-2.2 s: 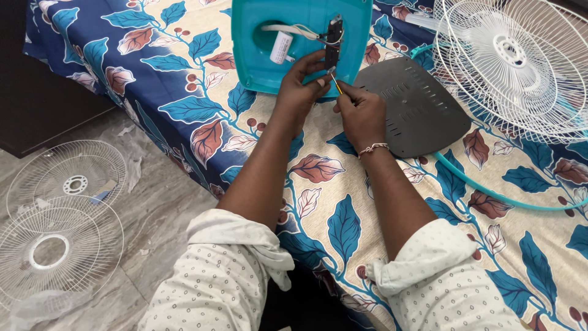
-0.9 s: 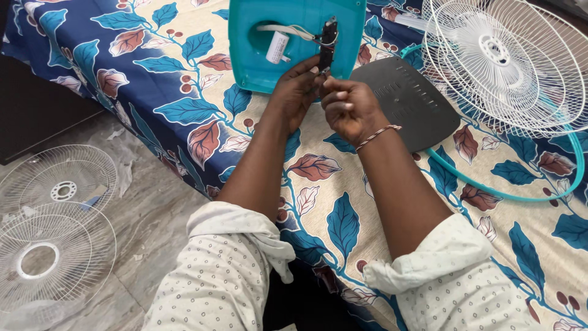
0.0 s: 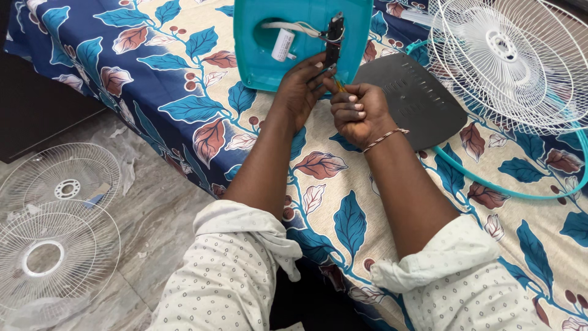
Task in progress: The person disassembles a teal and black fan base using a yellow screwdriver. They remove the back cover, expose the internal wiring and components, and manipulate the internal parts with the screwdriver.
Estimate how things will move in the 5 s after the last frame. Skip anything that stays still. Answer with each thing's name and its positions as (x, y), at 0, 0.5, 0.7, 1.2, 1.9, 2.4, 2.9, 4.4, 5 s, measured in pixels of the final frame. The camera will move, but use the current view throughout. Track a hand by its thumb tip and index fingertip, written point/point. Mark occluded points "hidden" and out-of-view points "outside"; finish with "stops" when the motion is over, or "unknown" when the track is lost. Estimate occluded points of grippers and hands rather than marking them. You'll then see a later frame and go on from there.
right hand: (346, 87)/(328, 82) (347, 86)/(327, 81) (347, 86)/(328, 81) (346, 86)/(329, 81) (342, 81)/(342, 78) (335, 82)/(341, 97) (341, 82)/(344, 86) (336, 82)/(334, 81) (330, 85)/(323, 87)

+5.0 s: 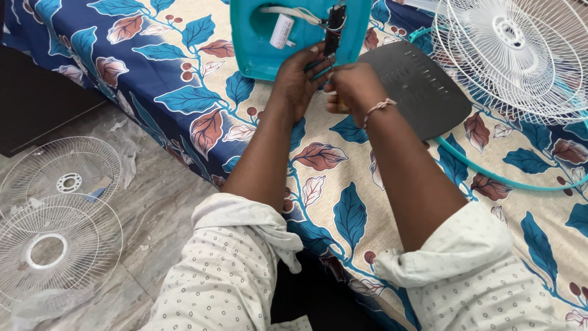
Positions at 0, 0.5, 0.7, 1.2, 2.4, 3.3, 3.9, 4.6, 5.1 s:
yellow screwdriver: (344, 86) (343, 87) (343, 90) (346, 83) (345, 85) (348, 81) (353, 69) (357, 65) (362, 66)
left hand: (312, 51)/(325, 44) (313, 50)/(324, 47) (313, 49)/(326, 46) (313, 48)/(325, 45) (312, 47)/(323, 45) (312, 49)/(324, 47) (312, 48)/(323, 46) (311, 47)/(322, 46) (319, 63)/(317, 53)
right hand: (331, 75)/(323, 77) (339, 67)/(328, 71) (336, 70)/(329, 73) (347, 70)/(338, 74) (344, 72)/(338, 70) (346, 72)/(343, 64) (353, 69)/(368, 57) (354, 69)/(364, 55) (366, 57)/(377, 65)

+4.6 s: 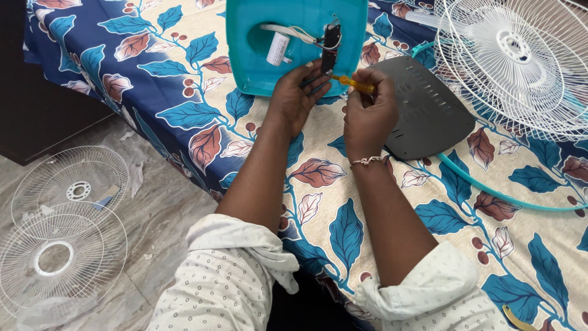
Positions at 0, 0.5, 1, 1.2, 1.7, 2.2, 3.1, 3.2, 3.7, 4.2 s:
yellow screwdriver: (353, 84) (358, 84) (341, 102) (341, 101) (342, 91) (347, 90) (359, 85) (359, 86) stops
black switch block with wires: (330, 48) (330, 48) (330, 48) (330, 48) (330, 48) (330, 48) (325, 44) (324, 45) (313, 56) (305, 67)
left hand: (309, 64)/(320, 62) (318, 79)/(317, 69) (322, 76)/(322, 77) (322, 77)/(323, 76) (321, 75)/(324, 76) (320, 74)/(323, 76) (325, 74)/(318, 77) (325, 74)/(318, 78) (325, 85)/(318, 88) (318, 105)/(309, 104)
right hand: (350, 87)/(360, 73) (362, 75)/(374, 82) (352, 90)/(348, 107) (349, 88)/(346, 107) (347, 88)/(339, 98) (341, 92)/(346, 83) (352, 88)/(362, 85) (351, 87)/(361, 85) (351, 90)/(360, 87) (348, 91)/(357, 89)

